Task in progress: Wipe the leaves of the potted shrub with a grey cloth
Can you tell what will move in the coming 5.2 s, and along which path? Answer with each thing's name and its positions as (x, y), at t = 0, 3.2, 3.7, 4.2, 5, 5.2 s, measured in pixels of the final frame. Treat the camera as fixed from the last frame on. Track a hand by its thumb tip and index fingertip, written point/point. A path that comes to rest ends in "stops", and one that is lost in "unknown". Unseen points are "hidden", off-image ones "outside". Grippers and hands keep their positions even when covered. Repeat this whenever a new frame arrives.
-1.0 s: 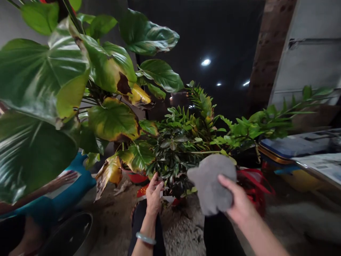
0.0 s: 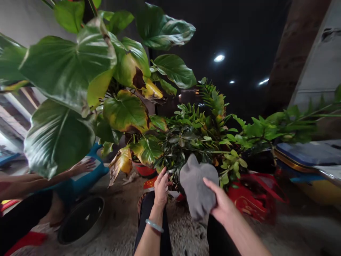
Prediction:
grey cloth: (198, 186) (163, 176) (169, 174) (183, 164) (210, 204) (231, 157)
left hand: (168, 173)/(167, 167) (174, 176)/(177, 174) unknown
right hand: (201, 177)/(202, 178) (161, 171)/(163, 172) (168, 175)/(170, 173) (184, 170)/(184, 167) (214, 190)/(213, 191) (235, 155)/(237, 152)

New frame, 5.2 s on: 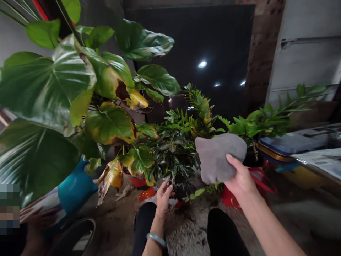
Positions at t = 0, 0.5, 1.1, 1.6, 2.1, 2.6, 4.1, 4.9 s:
grey cloth: (220, 157) (213, 165) (221, 160) (221, 185) (208, 196) (203, 197) (200, 206) (198, 215)
left hand: (174, 183)/(172, 181) (175, 183)/(174, 185) (175, 184)/(174, 186) (175, 185)/(174, 187) (173, 184)/(172, 188) (175, 185)/(173, 188) (165, 196)/(164, 198) outside
right hand: (223, 155)/(225, 151) (217, 163)/(216, 159) (226, 156)/(227, 152) (227, 183)/(225, 180) (214, 191)/(211, 190) (209, 190)/(206, 189) (200, 201)/(203, 199) (201, 213)/(201, 208)

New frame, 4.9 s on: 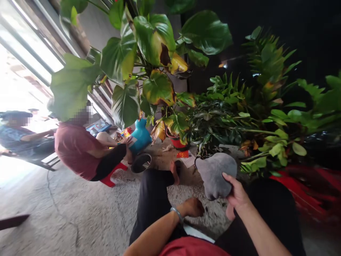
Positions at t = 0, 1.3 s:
left hand: (201, 213)/(200, 210) (201, 205)/(198, 204)
right hand: (219, 174)/(222, 172) (213, 174)/(214, 173)

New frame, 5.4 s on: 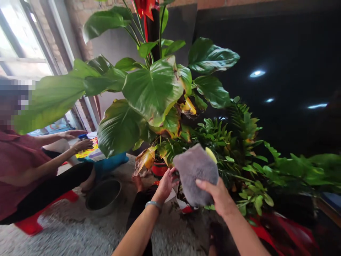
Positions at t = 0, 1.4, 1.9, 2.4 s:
grey cloth: (197, 174) (211, 212) (233, 214) (246, 198)
right hand: (196, 183)/(195, 174) (218, 202)/(216, 205) (233, 208)/(232, 211) (241, 200)/(242, 201)

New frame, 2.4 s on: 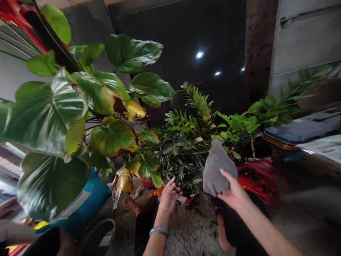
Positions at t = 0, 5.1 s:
grey cloth: (219, 169) (180, 174)
left hand: (176, 182)/(174, 176) (161, 186)/(171, 182)
right hand: (216, 173)/(218, 173) (179, 179)/(178, 176)

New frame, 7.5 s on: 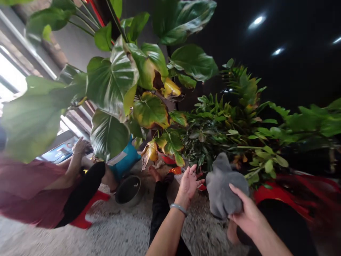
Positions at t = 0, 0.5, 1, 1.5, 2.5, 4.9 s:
grey cloth: (226, 188) (232, 176) (227, 171) (238, 188) (220, 186) (191, 155)
left hand: (189, 166)/(197, 164) (192, 169)/(198, 166) (193, 169)/(199, 166) (197, 169)/(202, 166) (177, 167)/(179, 166) unknown
right hand: (228, 182)/(231, 181) (234, 175)/(236, 172) (229, 176)/(231, 171) (241, 187)/(242, 178) (221, 180)/(223, 178) (188, 163)/(193, 161)

